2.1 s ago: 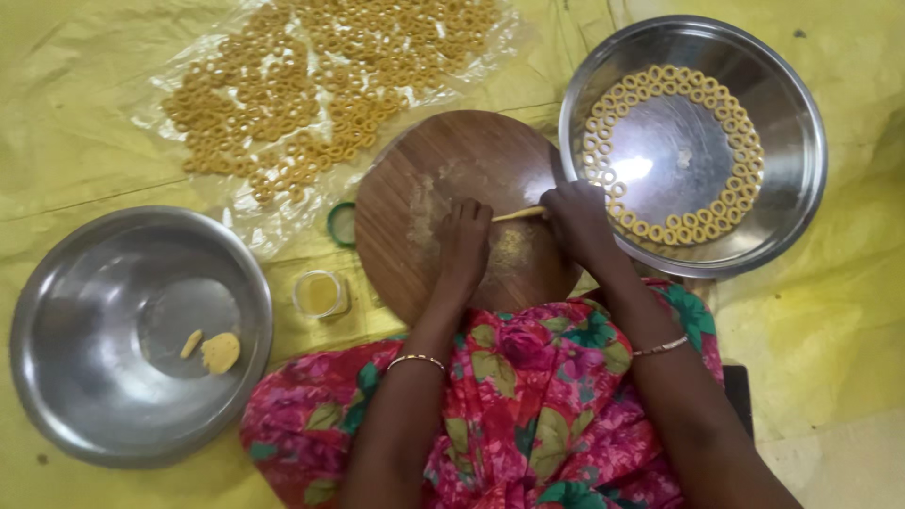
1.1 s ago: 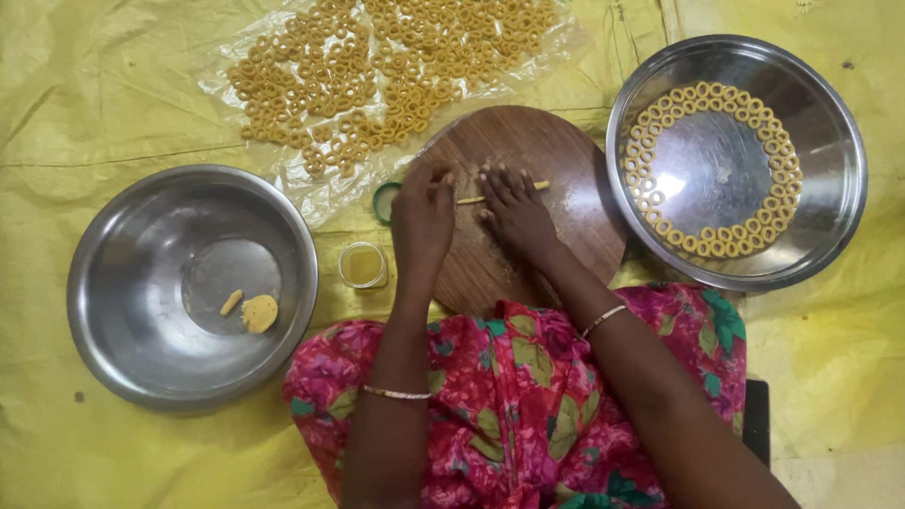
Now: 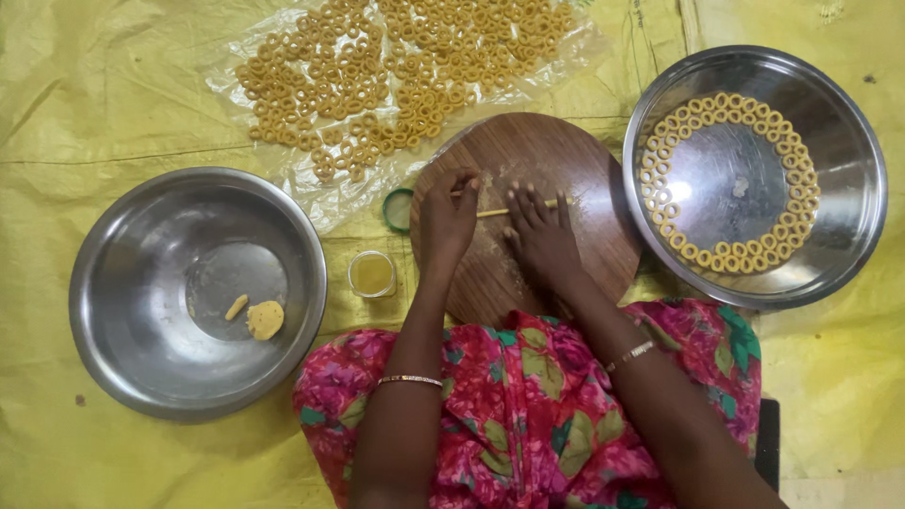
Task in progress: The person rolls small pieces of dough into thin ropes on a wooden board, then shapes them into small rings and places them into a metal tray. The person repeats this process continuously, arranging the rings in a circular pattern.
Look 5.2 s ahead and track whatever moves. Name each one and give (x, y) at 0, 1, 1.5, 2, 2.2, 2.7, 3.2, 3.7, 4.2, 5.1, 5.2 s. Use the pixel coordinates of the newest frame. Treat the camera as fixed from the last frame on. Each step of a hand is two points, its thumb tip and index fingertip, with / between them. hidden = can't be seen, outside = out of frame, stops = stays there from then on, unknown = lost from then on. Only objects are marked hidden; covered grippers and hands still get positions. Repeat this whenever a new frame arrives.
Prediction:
right hand: (509, 230)/(511, 192) (513, 219)/(518, 181) (514, 214)/(522, 176) (529, 248)/(529, 214) (517, 227)/(522, 188) (524, 236)/(536, 195) (527, 249)/(538, 207) (539, 251)/(538, 219) (518, 205)/(533, 165) (527, 214)/(540, 176) (528, 242)/(542, 202)

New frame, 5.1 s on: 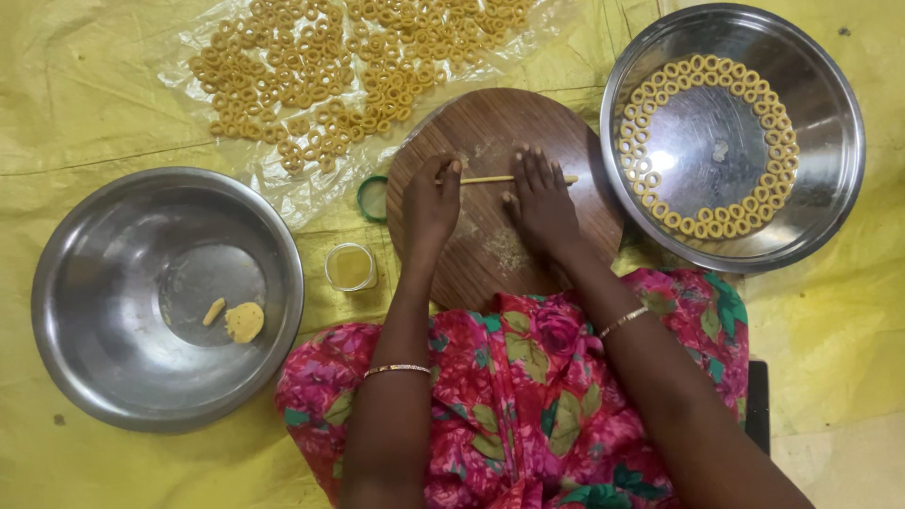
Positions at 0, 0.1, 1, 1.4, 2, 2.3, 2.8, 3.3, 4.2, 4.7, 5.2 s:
yellow dough rope: (503, 178) (505, 191) (508, 180) (511, 198) (506, 207) (499, 205) (480, 204) (471, 195) (471, 198) (476, 199) (485, 210)
left hand: (458, 161)/(456, 156) (458, 160)/(456, 155) (459, 156)/(456, 158) (460, 187)/(455, 172) (448, 204)/(454, 189) (441, 204)/(450, 190) (426, 203)/(425, 191) (423, 179)/(421, 165) (437, 171)/(416, 145) (441, 177)/(408, 142) (444, 174)/(412, 139)
right hand: (506, 197)/(519, 158) (509, 226)/(522, 184) (517, 194)/(532, 154) (566, 199)/(560, 182) (555, 198)/(552, 187) (550, 210)/(550, 198) (532, 214)/(529, 186) (489, 221)/(491, 180) (488, 212)/(492, 173) (496, 213)/(500, 173) (534, 220)/(529, 194)

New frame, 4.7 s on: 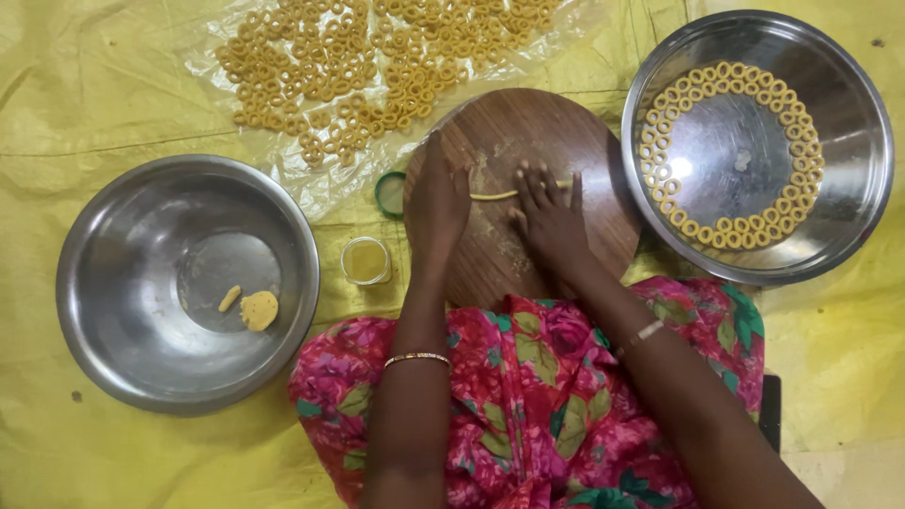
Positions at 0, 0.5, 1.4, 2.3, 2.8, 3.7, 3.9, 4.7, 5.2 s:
yellow dough rope: (495, 197) (506, 207) (506, 184) (510, 205) (509, 184) (513, 201) (514, 193) (510, 193) (520, 204)
left hand: (463, 173)/(431, 137) (466, 170)/(435, 134) (469, 170)/(439, 136) (466, 176)/(439, 143) (467, 179)/(440, 148) (469, 178)/(441, 147) (471, 176)/(444, 147) (457, 188)/(437, 156) (445, 202)/(446, 187)
right hand: (514, 212)/(520, 172) (553, 220)/(548, 194) (517, 198)/(530, 159) (542, 230)/(540, 203) (521, 205)/(535, 166) (533, 248)/(545, 203) (528, 217)/(546, 178) (532, 206)/(551, 166) (577, 206)/(572, 184)

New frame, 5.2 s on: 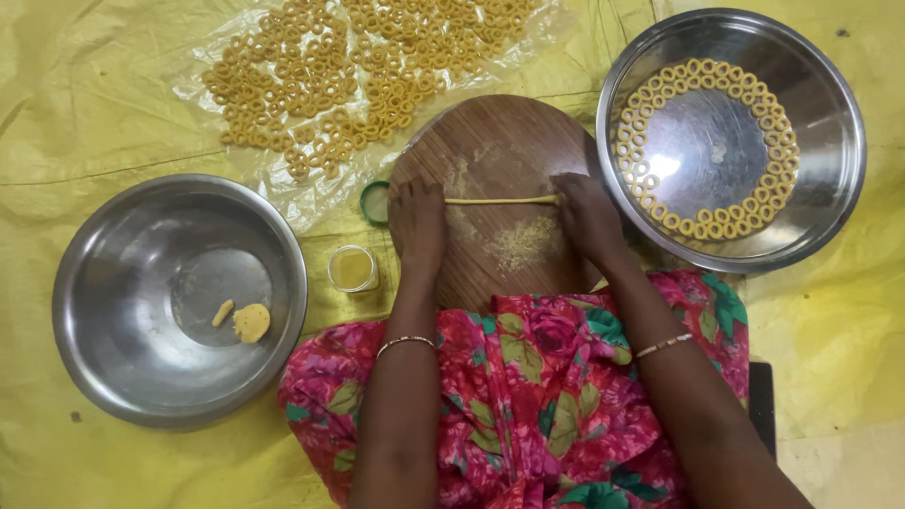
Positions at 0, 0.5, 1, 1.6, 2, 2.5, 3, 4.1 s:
yellow dough rope: (498, 201) (498, 175) (505, 175) (520, 172) (545, 157) stops
small dough ring: hidden hidden hidden hidden (489, 218) (506, 201) (513, 189) (515, 192)
left hand: (432, 204)/(433, 190) (433, 188)/(436, 181) (462, 192)/(457, 186) (479, 199)/(470, 191) (475, 197)/(471, 204) (490, 183)/(491, 185) (501, 177)/(503, 179) (509, 187)/(509, 186)
right hand: (562, 202)/(556, 181) (567, 182)/(564, 168) (528, 200)/(526, 187) (489, 223)/(491, 210) (498, 220)/(492, 213) (520, 199)/(519, 188) (528, 191)/(525, 178) (525, 191)/(525, 183)

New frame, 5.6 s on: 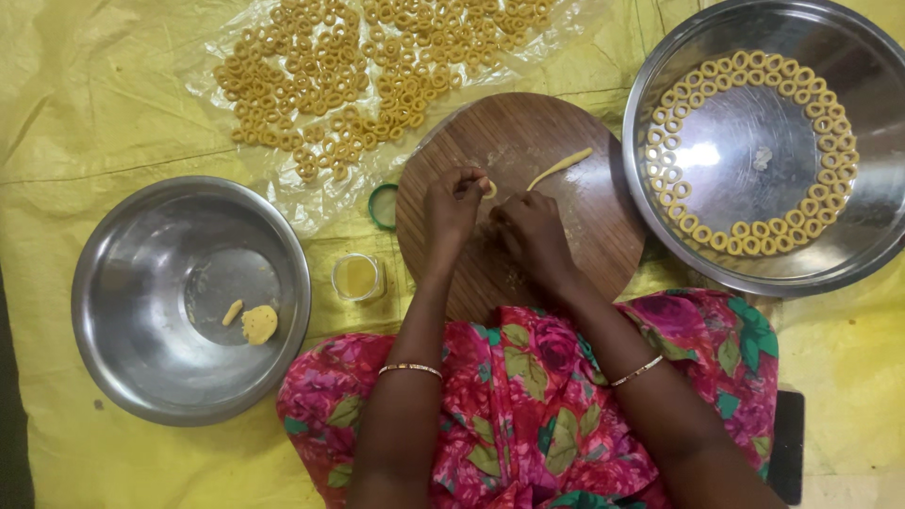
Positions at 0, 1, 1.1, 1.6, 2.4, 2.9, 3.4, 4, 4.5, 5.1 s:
small dough ring: (488, 188) (513, 205) (514, 206) (517, 207) (515, 207) (516, 208) (474, 199) (469, 200) (464, 202) hidden
left hand: (486, 177)/(484, 172) (503, 191)/(508, 194) (509, 198)/(509, 195) (505, 198)/(505, 187) (507, 200)/(506, 187) (505, 201)/(506, 188) (477, 194)/(476, 190) (487, 218)/(484, 220) (515, 199)/(520, 199) (506, 210)/(508, 207)
right hand: (501, 227)/(495, 218) (528, 198)/(530, 189) (528, 199)/(530, 189) (531, 197)/(532, 187) (529, 198)/(529, 186) (529, 198)/(529, 186) (502, 246)/(492, 224) (525, 221)/(528, 214) (516, 231)/(520, 222) (532, 221)/(532, 216)

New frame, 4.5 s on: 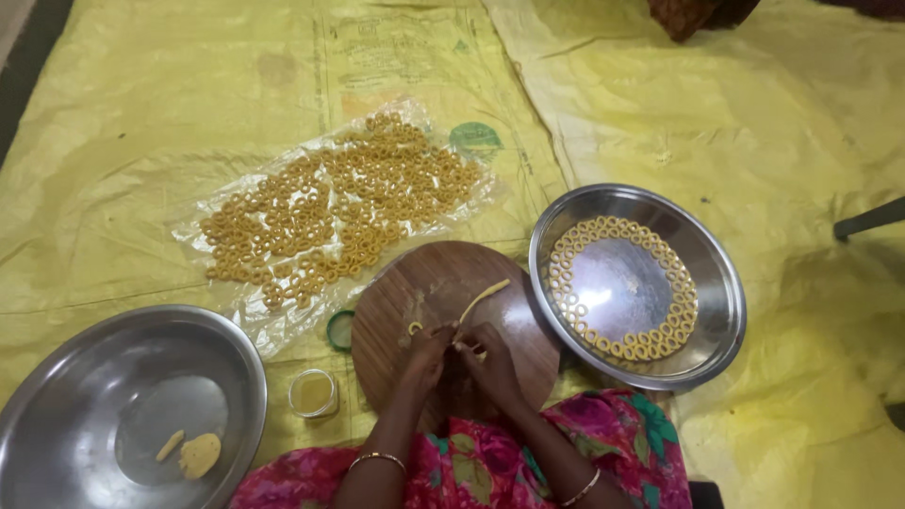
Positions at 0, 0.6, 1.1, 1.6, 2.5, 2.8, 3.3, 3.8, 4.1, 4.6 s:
yellow dough rope: (481, 296) (481, 296) (481, 296) (481, 296) (489, 315) (494, 324) (499, 313) stops
small dough ring: (462, 346) (460, 341) (455, 335) (452, 332) (432, 320) (440, 323) (457, 333) (456, 322) (462, 334) (455, 320)
left hand: (454, 326)/(458, 327) (448, 335)/(450, 333) (447, 328)/(450, 325) (451, 329)/(450, 324) (433, 319)/(427, 315) (435, 315)/(432, 312) (450, 325)/(452, 325) (445, 317)/(450, 322) (452, 331)/(453, 329) (446, 322)/(436, 309)
right hand: (459, 349)/(461, 342) (471, 341)/(470, 337) (463, 333)/(460, 328) (464, 329)/(463, 322) (461, 346)/(456, 334) (461, 347)/(454, 336) (468, 330)/(464, 324) (465, 316)/(459, 313) (473, 326)/(468, 317) (471, 326)/(466, 317)

